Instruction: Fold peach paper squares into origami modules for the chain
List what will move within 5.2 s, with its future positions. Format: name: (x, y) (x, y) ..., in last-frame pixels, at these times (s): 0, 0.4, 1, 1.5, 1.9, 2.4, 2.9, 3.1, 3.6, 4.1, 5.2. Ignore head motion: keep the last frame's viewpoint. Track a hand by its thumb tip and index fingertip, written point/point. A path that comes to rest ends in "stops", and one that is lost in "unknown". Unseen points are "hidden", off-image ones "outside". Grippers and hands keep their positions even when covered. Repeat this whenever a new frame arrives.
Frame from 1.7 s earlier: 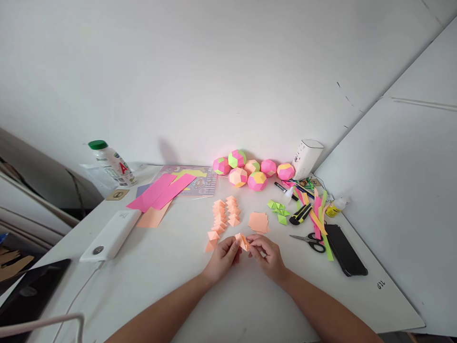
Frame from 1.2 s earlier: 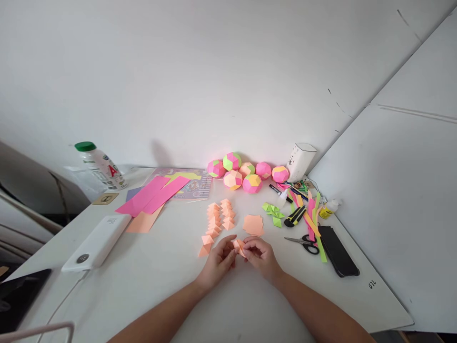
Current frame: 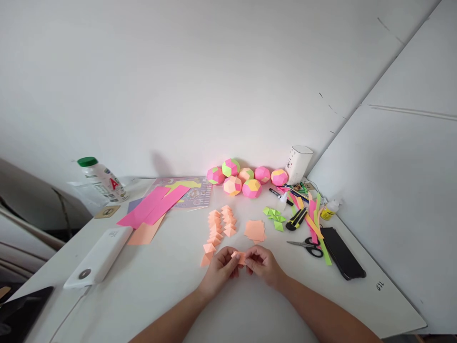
left hand: (241, 252)/(239, 260) (239, 251)/(234, 263) (243, 254)/(240, 264) (241, 256)/(245, 258) (240, 257)/(246, 258) (240, 259)/(246, 254) (244, 262)/(242, 273) (244, 263)/(244, 270) (244, 260)/(239, 271) (244, 261)/(239, 271) (238, 251)/(239, 266)
right hand: (245, 260)/(245, 260) (249, 269)/(240, 265) (245, 266)/(239, 269) (242, 261)/(246, 265) (243, 260)/(245, 261) (243, 261)/(246, 266) (245, 259)/(248, 265) (246, 258)/(248, 263) (243, 262)/(246, 265) (245, 267)/(248, 270) (246, 260)/(248, 260)

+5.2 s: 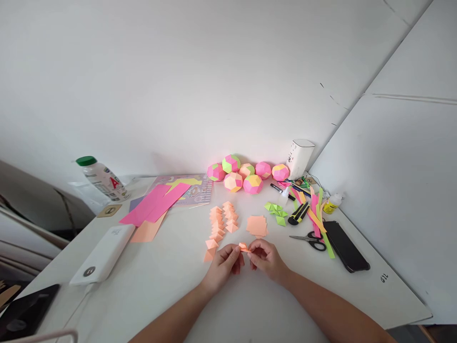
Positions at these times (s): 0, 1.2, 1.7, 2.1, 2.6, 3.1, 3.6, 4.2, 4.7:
folded peach origami module: (243, 249) (244, 251) (244, 251) (244, 251) (244, 250) (244, 250) (247, 255) (244, 259) (243, 254)
left hand: (241, 247)/(242, 261) (245, 251)/(250, 251) (245, 256)/(250, 248) (243, 260)/(250, 249) (242, 264)/(253, 250) (244, 256)/(250, 247) (245, 262)/(250, 247) (243, 261)/(247, 248) (243, 247)/(240, 257)
right hand: (249, 255)/(251, 255) (247, 256)/(245, 258) (246, 260)/(244, 261) (246, 260)/(243, 262) (247, 258)/(245, 261) (248, 255)/(252, 249) (248, 264)/(246, 261) (248, 255)/(250, 254) (248, 258)/(244, 258)

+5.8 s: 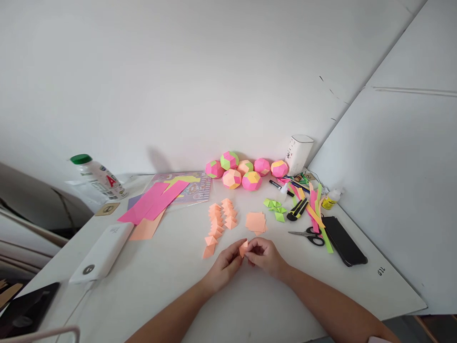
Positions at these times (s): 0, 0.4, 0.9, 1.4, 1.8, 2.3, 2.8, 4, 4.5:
left hand: (244, 256)/(247, 241) (244, 256)/(247, 241) (245, 256)/(249, 243) (245, 256)/(247, 241) (243, 251)/(246, 245) (242, 247)/(244, 254) (243, 249)/(242, 265) (242, 247)/(242, 265) (244, 245)/(240, 256)

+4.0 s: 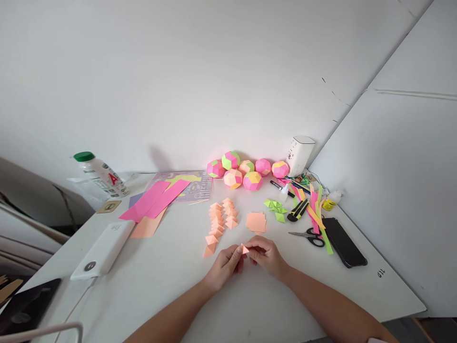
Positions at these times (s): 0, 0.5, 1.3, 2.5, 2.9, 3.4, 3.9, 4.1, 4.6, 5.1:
folded peach origami module: (244, 250) (243, 245) (245, 244) (233, 231) stops
stack of peach paper squares: (256, 222) (256, 222) (256, 222) (256, 222) (256, 222) (256, 222) (256, 222) (256, 222) (262, 225) (268, 255)
bunch of green origami modules: (276, 209) (276, 209) (276, 209) (276, 209) (276, 209) (276, 209) (276, 209) (276, 209) (275, 204) (251, 201)
left hand: (243, 246)/(243, 264) (245, 245)/(241, 256) (245, 246)/(241, 255) (255, 285)/(264, 275) (254, 285)/(264, 275) (254, 281)/(265, 273) (253, 280)/(265, 271) (252, 281)/(264, 273) (267, 245)/(266, 224) (271, 284)/(277, 253)
right hand: (249, 251)/(245, 251) (248, 248)/(250, 249) (248, 245)/(248, 246) (257, 224)/(253, 226) (329, 236)/(339, 229) (332, 239)/(342, 231) (331, 238)/(341, 231) (318, 231)/(321, 224) (266, 212)/(265, 200) (247, 208)/(245, 202)

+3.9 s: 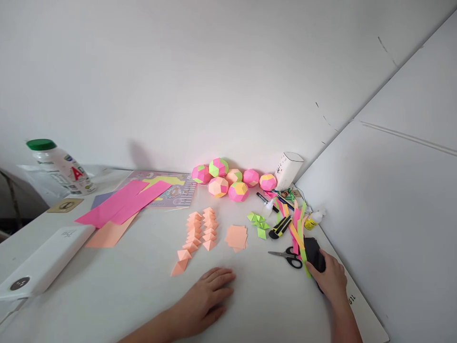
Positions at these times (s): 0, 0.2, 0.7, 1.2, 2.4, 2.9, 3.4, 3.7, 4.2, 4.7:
stack of peach paper squares: (236, 237) (236, 237) (241, 241) (243, 277) (237, 285) stops
bunch of green origami modules: (258, 224) (258, 224) (258, 219) (234, 213) (228, 217) stops
left hand: (223, 306)/(237, 296) (222, 308)/(236, 298) (244, 264)/(246, 240) (242, 311)/(253, 275) (227, 267)/(234, 257) (230, 269)/(234, 254) (226, 261)/(231, 248) (231, 262)/(233, 255) (235, 271)/(239, 267) (234, 268)/(238, 267)
right hand: (309, 259)/(319, 252) (297, 253)/(301, 245) (248, 226)/(249, 214) (228, 220)/(227, 214) (239, 260)/(241, 263) (249, 250)/(246, 258) (239, 267)/(237, 271) (233, 280)/(234, 275) (239, 266)/(240, 267) (240, 263)/(239, 256)

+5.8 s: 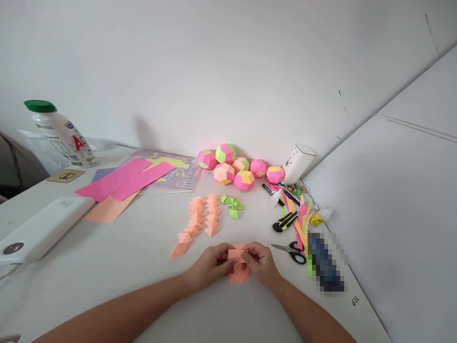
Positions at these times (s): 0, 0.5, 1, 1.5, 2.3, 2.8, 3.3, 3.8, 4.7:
left hand: (236, 260)/(239, 258) (235, 260)/(239, 261) (236, 260)/(238, 263) (235, 264)/(236, 269) (239, 262)/(235, 269) (237, 268)/(229, 277) (239, 259)/(220, 266) (229, 243)/(225, 253) (235, 251)/(237, 249)
right hand: (242, 253)/(241, 256) (242, 254)/(241, 256) (242, 254)/(241, 257) (241, 255)/(240, 259) (238, 267)/(240, 269) (241, 269)/(244, 271) (244, 262)/(248, 262) (249, 255)/(253, 256) (245, 259)/(243, 256)

